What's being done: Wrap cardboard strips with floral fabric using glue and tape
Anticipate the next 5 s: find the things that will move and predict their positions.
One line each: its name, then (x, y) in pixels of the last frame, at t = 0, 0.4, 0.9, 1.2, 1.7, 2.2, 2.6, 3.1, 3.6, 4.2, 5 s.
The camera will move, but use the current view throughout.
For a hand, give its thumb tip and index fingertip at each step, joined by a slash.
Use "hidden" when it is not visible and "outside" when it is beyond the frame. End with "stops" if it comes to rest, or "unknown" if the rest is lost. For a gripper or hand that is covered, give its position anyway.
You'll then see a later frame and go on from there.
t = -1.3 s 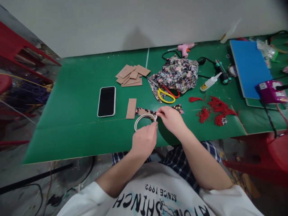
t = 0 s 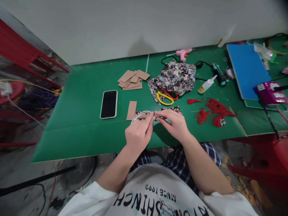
white tape roll: (143, 121) (144, 118) (145, 109) (148, 109) (148, 116) (148, 112) (147, 109) (141, 94) (142, 98) stops
small piece of white tape: hidden hidden hidden hidden hidden hidden hidden (165, 106) (166, 107) (163, 107) (153, 124)
left hand: (151, 123)/(154, 114) (153, 121)/(155, 112) (156, 116)/(158, 113) (159, 115)/(160, 106) (156, 114)/(155, 102) (157, 115)/(157, 103) (159, 116)/(163, 103) (153, 105)/(158, 93) (159, 104)/(160, 103) (160, 106)/(159, 107) (151, 133)/(153, 126)
right hand: (159, 119)/(154, 114) (158, 118)/(153, 116) (160, 115)/(157, 115) (164, 115)/(159, 113) (163, 116)/(158, 111) (162, 115)/(159, 113) (162, 115)/(161, 116) (168, 107)/(167, 107) (168, 108)/(172, 100) (165, 108)/(166, 107) (154, 120)/(154, 120)

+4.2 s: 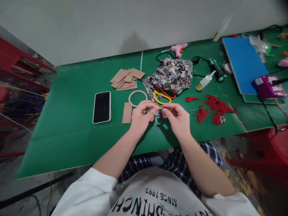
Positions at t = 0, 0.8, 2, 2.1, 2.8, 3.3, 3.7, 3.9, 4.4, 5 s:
small piece of white tape: (161, 108) (151, 127) (153, 124) (153, 125) (153, 124) (153, 125) (152, 124) (152, 125) (151, 122) (150, 124)
left hand: (158, 108)/(157, 108) (150, 137)/(151, 129) (147, 142)/(149, 128) (147, 142)/(150, 129) (150, 140)/(152, 127) (151, 138)/(152, 127) stops
right hand: (163, 110)/(164, 107) (152, 123)/(152, 122) (154, 121)/(156, 124) (154, 121)/(156, 124) (154, 122)/(155, 124) (153, 122)/(156, 123) (154, 121)/(155, 123) (154, 121)/(155, 123) (153, 119)/(154, 122) (151, 120)/(154, 123)

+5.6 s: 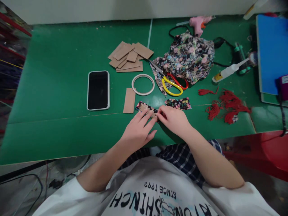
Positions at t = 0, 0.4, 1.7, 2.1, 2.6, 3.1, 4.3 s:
left hand: (155, 130)/(157, 117) (155, 130)/(156, 118) (155, 129)/(157, 118) (149, 132)/(153, 123) (152, 129)/(155, 121) stops
right hand: (159, 114)/(160, 115) (158, 114)/(160, 115) (166, 117)/(157, 117) (165, 121)/(158, 119) (165, 118)/(158, 114) (157, 119)/(156, 121) (157, 120)/(158, 122)

